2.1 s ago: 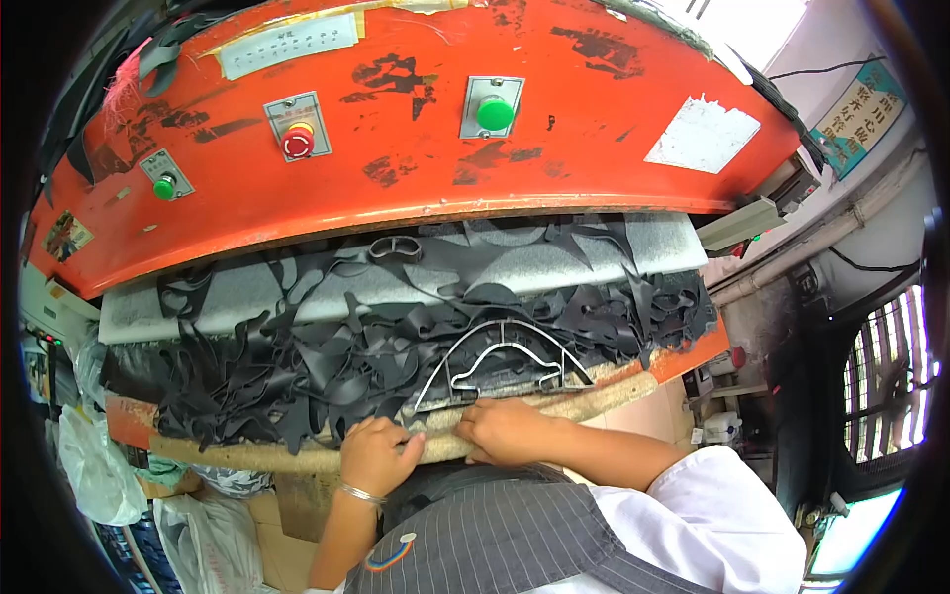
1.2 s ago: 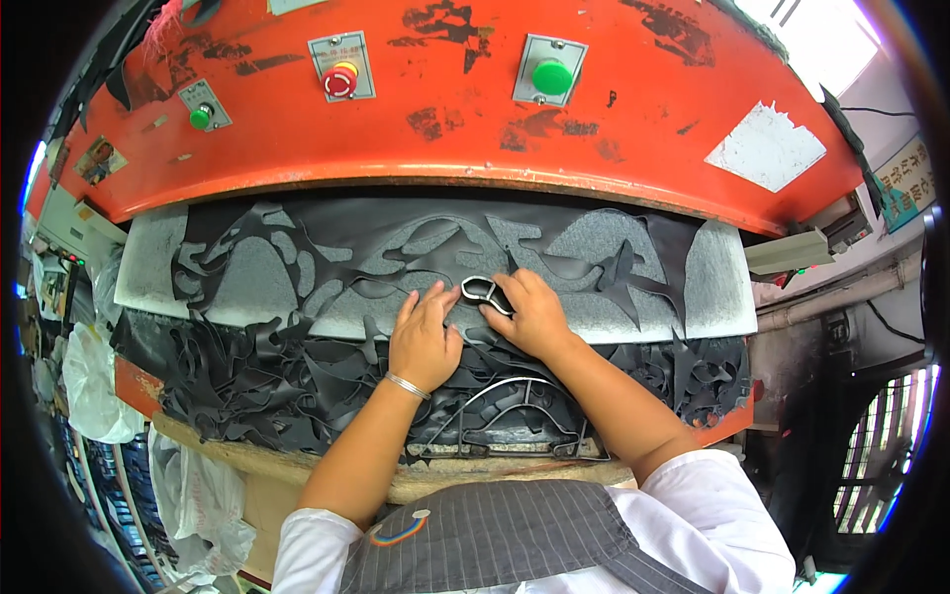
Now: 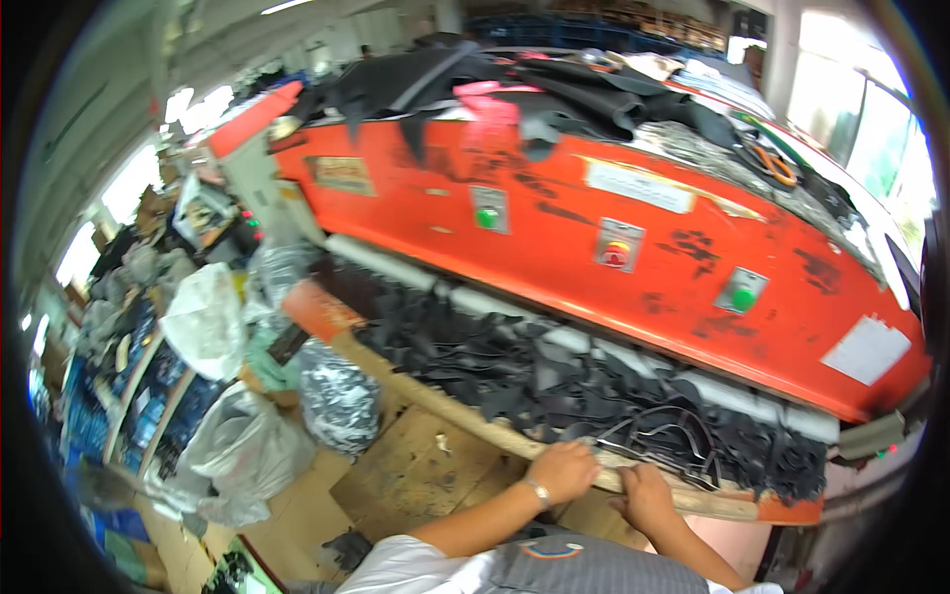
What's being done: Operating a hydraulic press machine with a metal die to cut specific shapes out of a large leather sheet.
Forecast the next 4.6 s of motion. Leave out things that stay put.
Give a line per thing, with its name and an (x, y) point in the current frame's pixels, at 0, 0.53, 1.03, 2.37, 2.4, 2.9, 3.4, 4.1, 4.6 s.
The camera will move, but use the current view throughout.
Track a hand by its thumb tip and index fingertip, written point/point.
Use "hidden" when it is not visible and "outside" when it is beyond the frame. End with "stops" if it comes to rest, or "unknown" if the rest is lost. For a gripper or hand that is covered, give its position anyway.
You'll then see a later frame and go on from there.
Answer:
small metal cutting die: hidden hidden (691, 326) hidden hidden hidden (740, 422) (750, 430) (750, 430)
large black leather sheet: (557, 345) (557, 345) (557, 345) (557, 345) (557, 345) (557, 345) (557, 345) (615, 308) (615, 315)
sliding press table with white cutting board: (549, 371) (537, 356) (566, 376) stops
left hand: (593, 470)/(585, 470) (607, 468)/(592, 468) (627, 443)/(623, 429) outside outside (474, 426)/(475, 423) (622, 422)/(616, 390) (620, 431)/(614, 409) (559, 355)/(555, 336)
right hand: (605, 507)/(619, 477) (659, 398)/(676, 367) (689, 339)/(686, 329) (579, 436)/(584, 421) (563, 439)/(569, 423) (587, 439)/(594, 425) (742, 429)/(741, 421) (758, 391)/(757, 381) (777, 395)/(783, 390)

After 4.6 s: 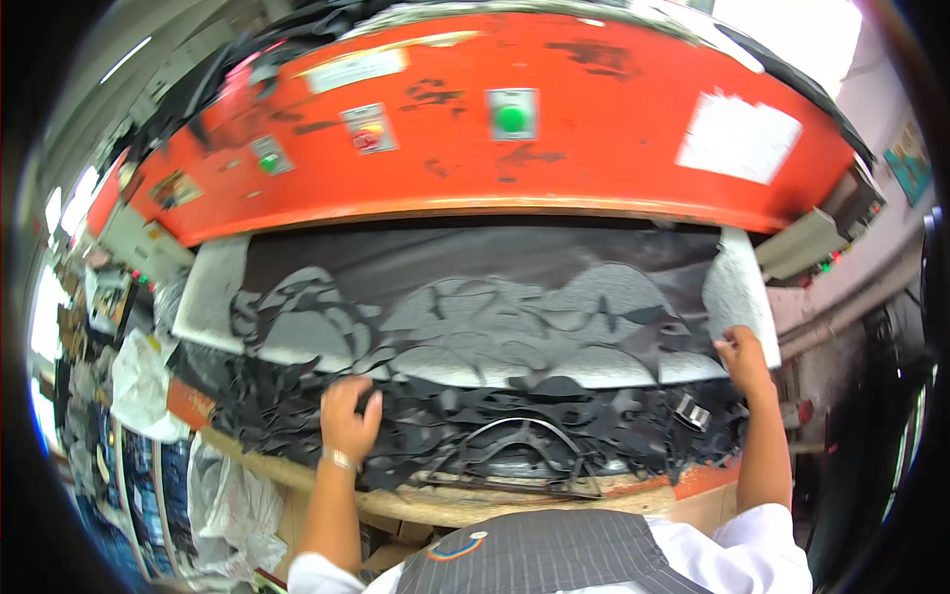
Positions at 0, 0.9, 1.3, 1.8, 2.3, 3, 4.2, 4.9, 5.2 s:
large arched metal cutting die: (515, 457) (515, 457) (515, 457) (515, 457) (515, 457) (515, 457) (519, 464) (494, 524) (349, 362)
large black leather sheet: (475, 290) (453, 283) (477, 288) (453, 299) (453, 299) (461, 306) stops
left hand: (380, 402)/(368, 380) (236, 282)/(234, 280) (250, 254)/(235, 268) (241, 272)/(233, 290) (241, 291)/(227, 288) (273, 418)/(271, 396) (274, 368)/(268, 338) (221, 409)/(231, 406) (235, 316)/(241, 306)
right hand: (718, 346)/(727, 337) (619, 317)/(638, 302) (666, 299)/(697, 309) (703, 320)/(724, 340) (697, 322)/(721, 321) (659, 330)/(684, 308) (507, 464)/(533, 459) (522, 524)/(520, 514) (346, 431)/(358, 399)

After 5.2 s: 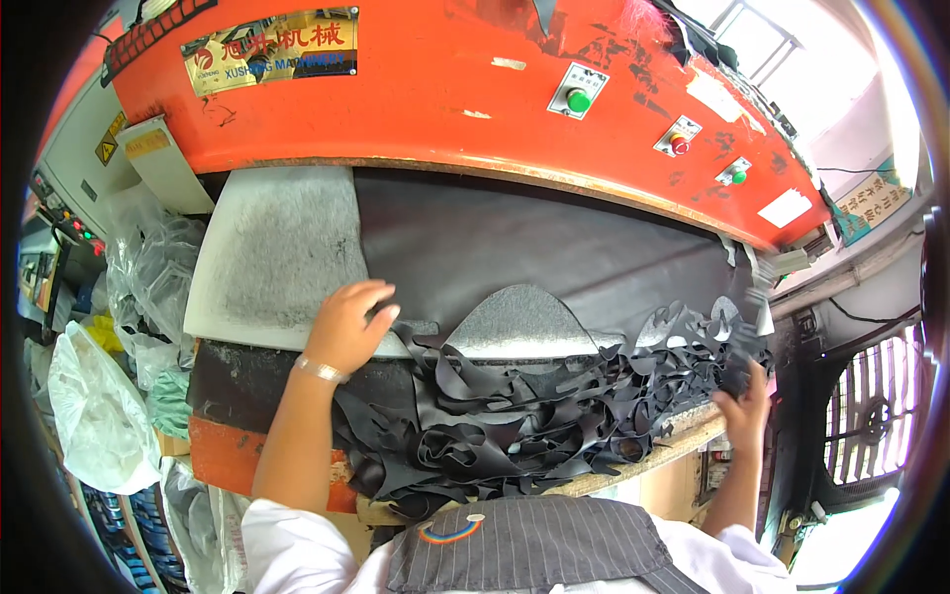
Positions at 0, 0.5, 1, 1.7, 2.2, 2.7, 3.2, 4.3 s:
large arched metal cutting die: (747, 330) (437, 265) (439, 259) (444, 257) (520, 277) hidden hidden (511, 218)
sliding press table with white cutting board: (520, 364) (520, 364) (520, 364) (520, 364) (520, 364) (520, 364) (503, 334) (509, 370)
left hand: (393, 318)/(389, 299) (387, 296)/(357, 249) (355, 252)/(341, 212) (342, 245)/(334, 202) (513, 240)/(507, 227) (591, 403)/(568, 412) (439, 501)/(425, 508) (419, 324)/(411, 299)
right hand: (711, 391)/(735, 356) (485, 314)/(466, 275) (489, 299)/(503, 252) (487, 292)/(506, 257) (785, 240)/(773, 233) (791, 312)/(789, 297) (607, 437)/(629, 403) (529, 173)/(530, 167)

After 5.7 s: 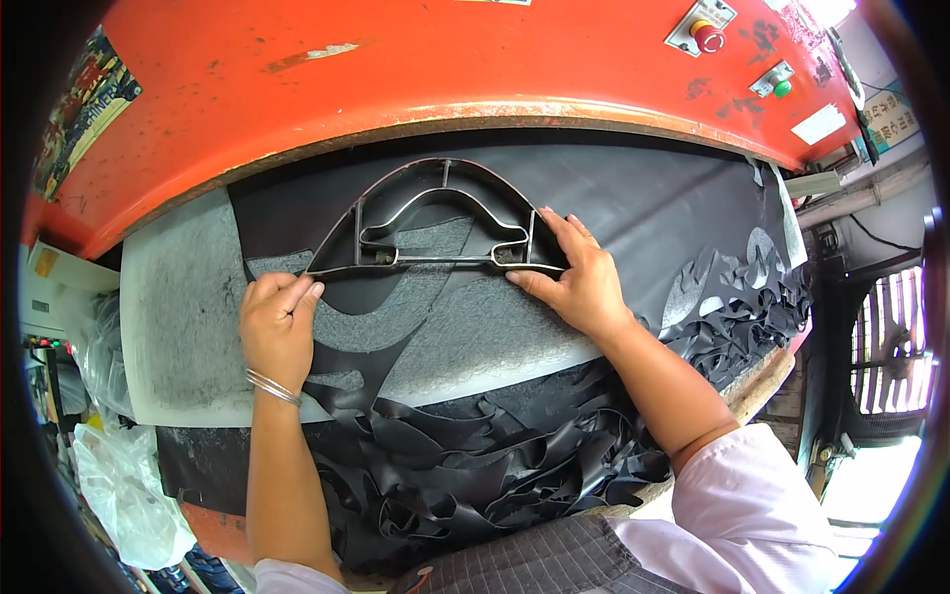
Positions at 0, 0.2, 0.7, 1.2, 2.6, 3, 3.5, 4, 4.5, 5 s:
large arched metal cutting die: (442, 223) (438, 224) (434, 258) hidden (394, 205) (371, 519) (757, 351) (769, 269) (644, 254) (627, 245)
left hand: (315, 288)/(307, 280) (311, 290)/(305, 282) (304, 311)/(278, 286) (697, 326)/(652, 346) (354, 548)/(348, 541) (190, 566)/(188, 478) (762, 472)/(721, 425) (638, 269)/(605, 229) (603, 325)/(587, 303) (554, 288)/(550, 266)
right hand: (515, 278)/(546, 211) (515, 278)/(543, 214) (548, 289)/(594, 202) (861, 183)/(855, 183) (440, 250)/(464, 163) (448, 446)/(411, 425) (712, 494)/(755, 370) (761, 349)/(770, 300) (668, 308)/(645, 265) (659, 274)/(673, 240)

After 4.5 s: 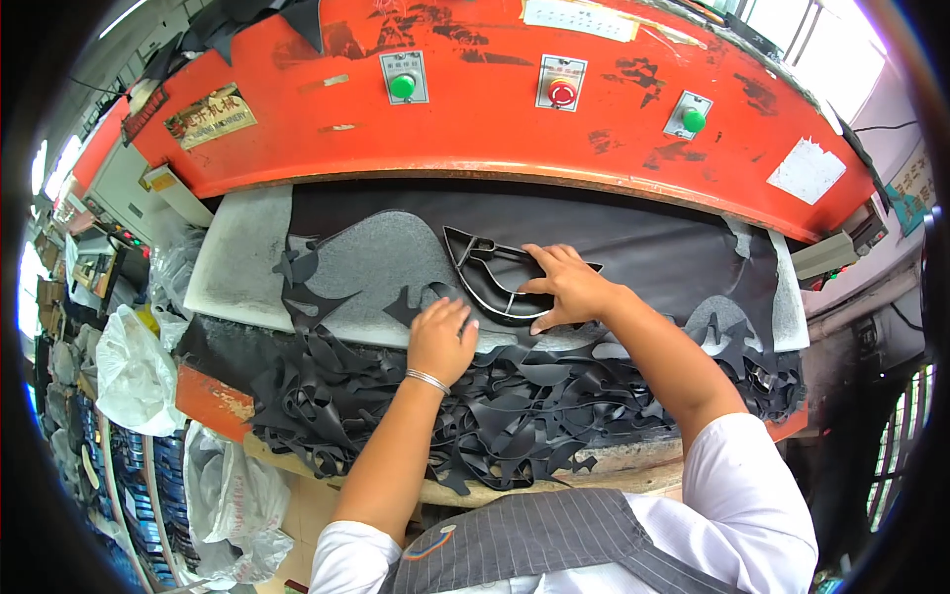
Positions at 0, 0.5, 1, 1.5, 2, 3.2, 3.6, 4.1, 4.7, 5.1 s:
large arched metal cutting die: (512, 276) (507, 271) (512, 281) (509, 287) hidden (495, 286) (521, 240) (556, 254) (563, 250) (563, 246)
left hand: (468, 323)/(462, 304) (444, 290)/(443, 273) (446, 295)/(443, 283) (419, 268)/(416, 268) (362, 303)/(346, 330) (470, 348)/(465, 325) (465, 334)/(465, 310) (481, 285)/(477, 273) (474, 275)/(470, 269) (473, 273)/(468, 267)
right hand: (540, 332)/(520, 289) (553, 309)/(571, 282) (561, 320)/(580, 295) (661, 261)/(686, 235) (760, 276)/(799, 264) (456, 304)/(451, 297) (557, 189)/(552, 179) (596, 237)/(598, 232) (618, 298)/(624, 255) (611, 310)/(637, 285)

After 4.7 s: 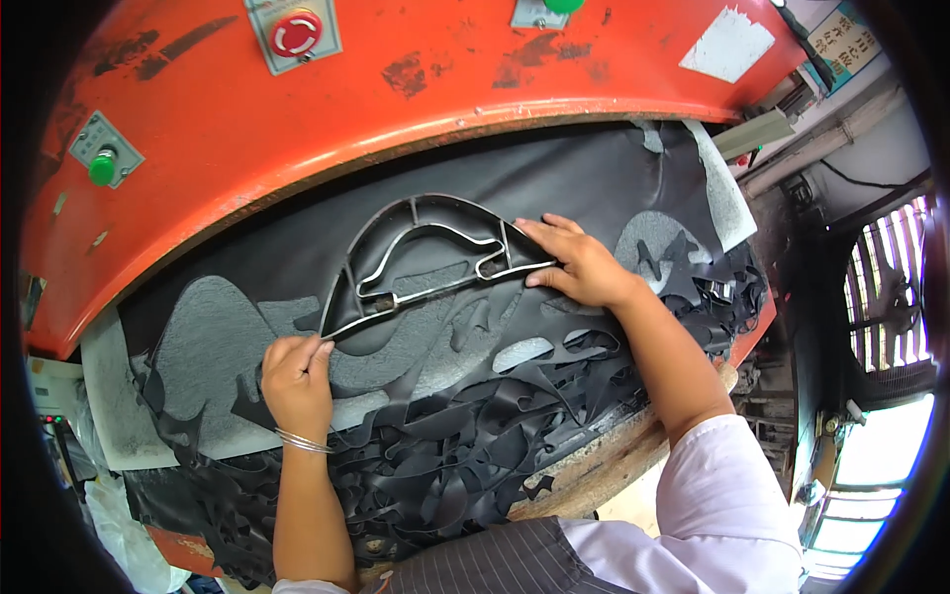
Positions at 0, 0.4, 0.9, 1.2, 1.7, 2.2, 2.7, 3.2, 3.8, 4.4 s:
large arched metal cutting die: (426, 260) (423, 257) (428, 260) (425, 262) (421, 264) (424, 260) (433, 336) hidden hidden (493, 528)
sliding press table with white cutting board: (453, 394) (453, 394) (453, 394) (453, 394) (453, 394) (453, 394) (453, 394) (453, 394) (344, 371) (361, 341)
right hand: (530, 286)/(519, 223) (526, 309)/(551, 261) (528, 303)/(545, 274) (538, 422)/(533, 397) (535, 281)/(530, 238) (540, 286)/(535, 242) (615, 202)/(651, 155) (607, 360)/(618, 349) (553, 343)/(551, 306) (565, 496)/(551, 502)

